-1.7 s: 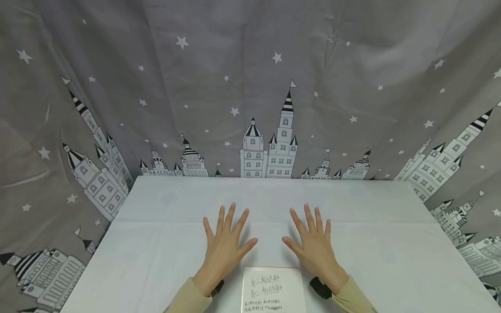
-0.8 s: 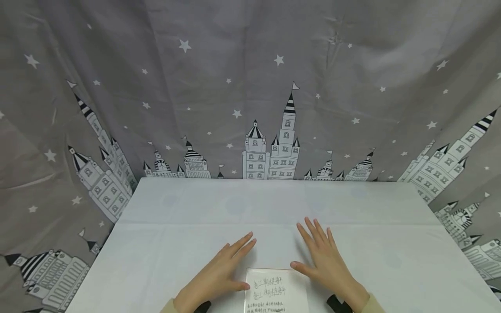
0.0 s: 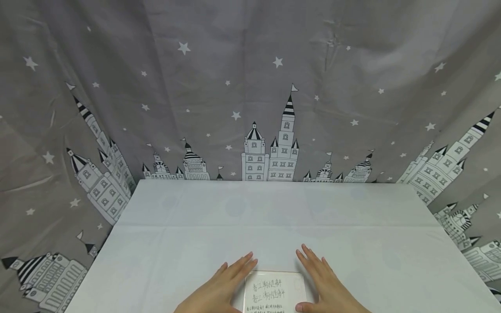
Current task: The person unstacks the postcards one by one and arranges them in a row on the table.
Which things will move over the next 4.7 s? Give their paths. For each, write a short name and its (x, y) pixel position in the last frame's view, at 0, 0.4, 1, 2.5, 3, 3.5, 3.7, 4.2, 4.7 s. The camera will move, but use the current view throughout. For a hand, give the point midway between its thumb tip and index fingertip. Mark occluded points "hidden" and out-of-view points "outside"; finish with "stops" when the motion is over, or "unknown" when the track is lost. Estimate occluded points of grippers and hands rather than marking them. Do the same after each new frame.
white postcard with black handwriting: (275, 296) (275, 296) (275, 296) (275, 293) (272, 291) (268, 289) (265, 286) (258, 277) (250, 267)
left hand: (246, 287) (249, 293) (251, 297) (249, 292) (246, 290) (240, 289) (237, 286) (226, 277) (218, 268)
right hand: (287, 276) (284, 291) (279, 295) (282, 294) (281, 292) (276, 290) (273, 286) (266, 278) (260, 269)

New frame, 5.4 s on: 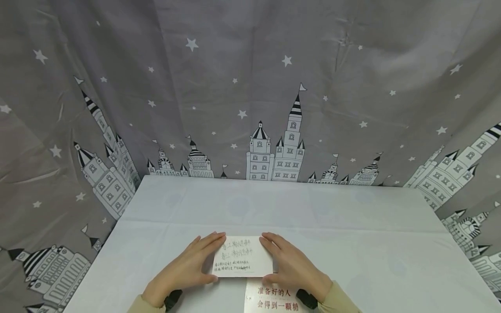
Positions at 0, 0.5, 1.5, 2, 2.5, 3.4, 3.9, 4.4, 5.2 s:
white postcard with black handwriting: (243, 256) (237, 248) (229, 225) (223, 216) (219, 212) stops
left hand: (212, 257) (208, 247) (200, 225) (195, 215) (192, 212) (191, 209) (191, 210) (192, 210) (213, 217)
right hand: (253, 258) (246, 249) (237, 227) (232, 218) (227, 214) (223, 212) (224, 211) (228, 212) unknown

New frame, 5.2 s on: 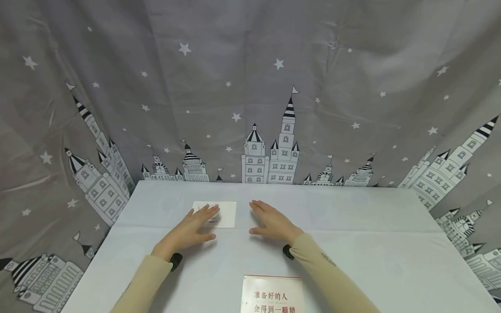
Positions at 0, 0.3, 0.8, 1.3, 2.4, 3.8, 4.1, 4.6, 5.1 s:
peach postcard with red text: (272, 300) (272, 300) (272, 300) (272, 300) (272, 300) (273, 301) (273, 299) (273, 293) (272, 286)
left hand: (208, 221) (213, 225) (219, 231) (223, 237) (235, 282) (248, 301) (247, 299) (245, 294) (242, 285)

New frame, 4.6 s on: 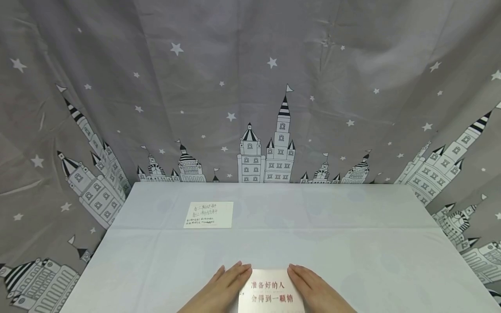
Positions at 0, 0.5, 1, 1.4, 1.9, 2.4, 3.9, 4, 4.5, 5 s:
peach postcard with red text: (270, 292) (270, 285) (268, 277) (267, 271) (267, 261) (265, 251) (258, 228) (258, 226) (258, 221) (258, 216)
left hand: (242, 294) (239, 284) (235, 277) (234, 272) (235, 262) (235, 251) (231, 228) (231, 226) (232, 221) (231, 217)
right hand: (277, 293) (278, 283) (280, 278) (278, 272) (276, 262) (274, 252) (267, 229) (267, 227) (266, 222) (265, 217)

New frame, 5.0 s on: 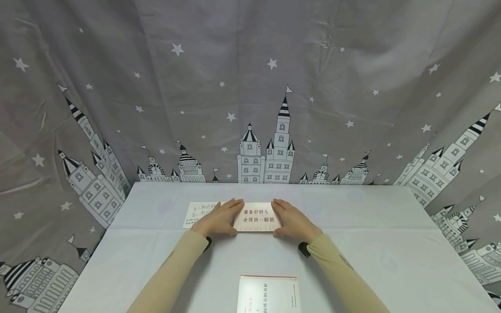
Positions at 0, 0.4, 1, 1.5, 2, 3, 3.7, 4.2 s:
left hand: (231, 217) (230, 215) (232, 215) (231, 215) (231, 220) (232, 246) (236, 278) (242, 290)

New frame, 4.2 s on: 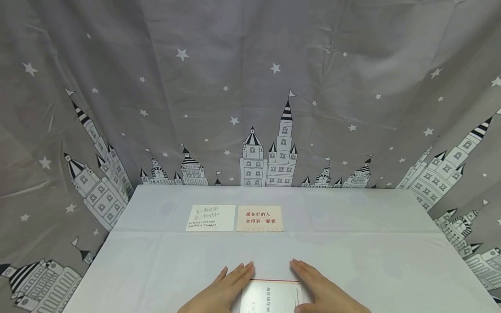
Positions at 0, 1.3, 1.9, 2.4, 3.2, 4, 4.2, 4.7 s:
white postcard with black printed text: (272, 304) (271, 303) (271, 303) (271, 303) (271, 303) (278, 290) (283, 284) (289, 273)
left hand: (245, 293) (250, 299) (251, 300) (250, 300) (250, 299) (258, 290) (260, 284) (261, 272)
right hand: (283, 283) (275, 297) (272, 302) (271, 302) (271, 302) (282, 291) (286, 284) (293, 274)

